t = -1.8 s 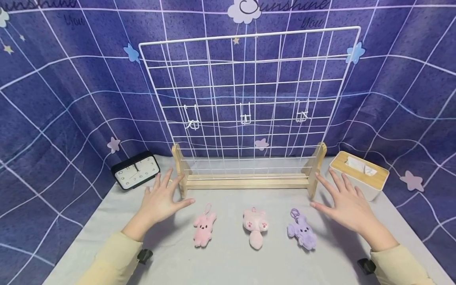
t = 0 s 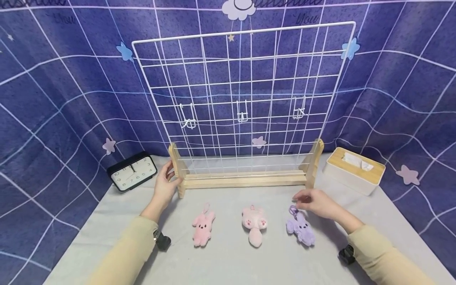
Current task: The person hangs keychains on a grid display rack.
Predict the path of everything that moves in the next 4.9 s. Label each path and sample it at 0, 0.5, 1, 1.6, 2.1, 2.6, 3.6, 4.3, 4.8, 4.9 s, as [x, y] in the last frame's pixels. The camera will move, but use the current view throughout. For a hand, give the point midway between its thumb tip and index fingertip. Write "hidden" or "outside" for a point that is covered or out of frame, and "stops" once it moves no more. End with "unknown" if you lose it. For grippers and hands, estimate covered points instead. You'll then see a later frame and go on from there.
purple plush bunny keychain: [301, 230] [302, 230] [302, 230] [302, 227] [300, 221] [290, 203] [293, 181] [296, 163] [298, 152] [299, 152]
right hand: [290, 203] [287, 209] [289, 208] [291, 203] [291, 197] [291, 185] [296, 159] [300, 139] [303, 127] [303, 126]

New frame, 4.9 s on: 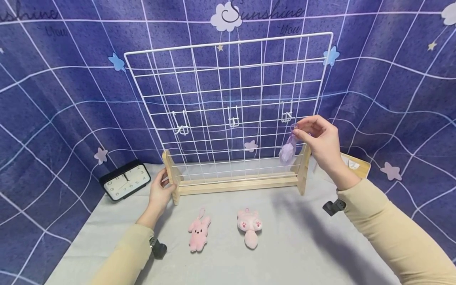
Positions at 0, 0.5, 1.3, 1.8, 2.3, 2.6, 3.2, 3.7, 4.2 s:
purple plush bunny keychain: [287, 152] [288, 146] [286, 142] stops
right hand: [291, 128] [291, 122] [288, 119] [287, 117] [290, 118] [291, 122] [273, 145] [254, 178] [246, 200]

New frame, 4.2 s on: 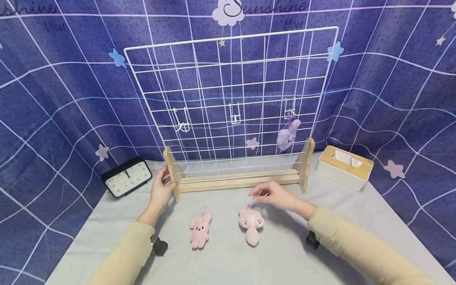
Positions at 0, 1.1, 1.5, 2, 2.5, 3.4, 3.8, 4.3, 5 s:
pale pink plush keychain with tail: [251, 222] [251, 220] [251, 220] [251, 220] [250, 221] [252, 218] [251, 213] [247, 201] [246, 177]
right hand: [247, 198] [245, 208] [247, 208] [248, 208] [249, 204] [248, 202] [245, 196] [237, 180] [240, 158]

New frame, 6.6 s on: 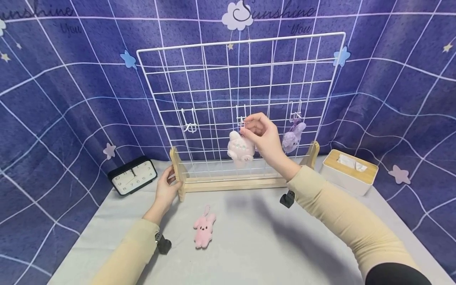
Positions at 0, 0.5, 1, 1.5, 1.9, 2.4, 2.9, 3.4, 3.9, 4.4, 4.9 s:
right hand: [238, 126] [241, 127] [240, 124] [244, 124] [247, 128] [237, 154] [223, 180] [211, 195] [206, 205] stops

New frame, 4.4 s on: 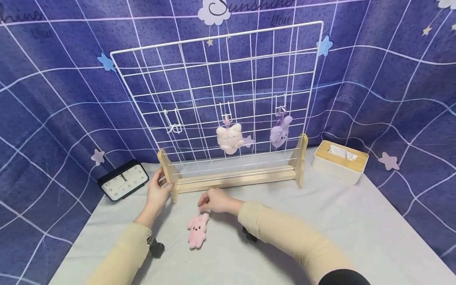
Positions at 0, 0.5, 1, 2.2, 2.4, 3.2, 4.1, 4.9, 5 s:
pink plush bunny keychain: [197, 230] [197, 230] [198, 230] [198, 230] [199, 229] [198, 206] [188, 184] [179, 170] [178, 168]
right hand: [194, 208] [196, 206] [198, 207] [197, 200] [193, 196] [185, 182] [174, 161] [165, 142] [164, 139]

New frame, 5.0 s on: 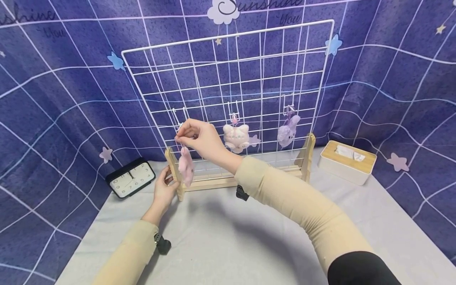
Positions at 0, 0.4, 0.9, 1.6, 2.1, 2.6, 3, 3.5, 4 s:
pink plush bunny keychain: [186, 166] [187, 159] [186, 155] stops
right hand: [173, 138] [172, 130] [173, 125] [176, 124] [179, 122] [180, 125] [184, 135] [194, 161] [217, 175]

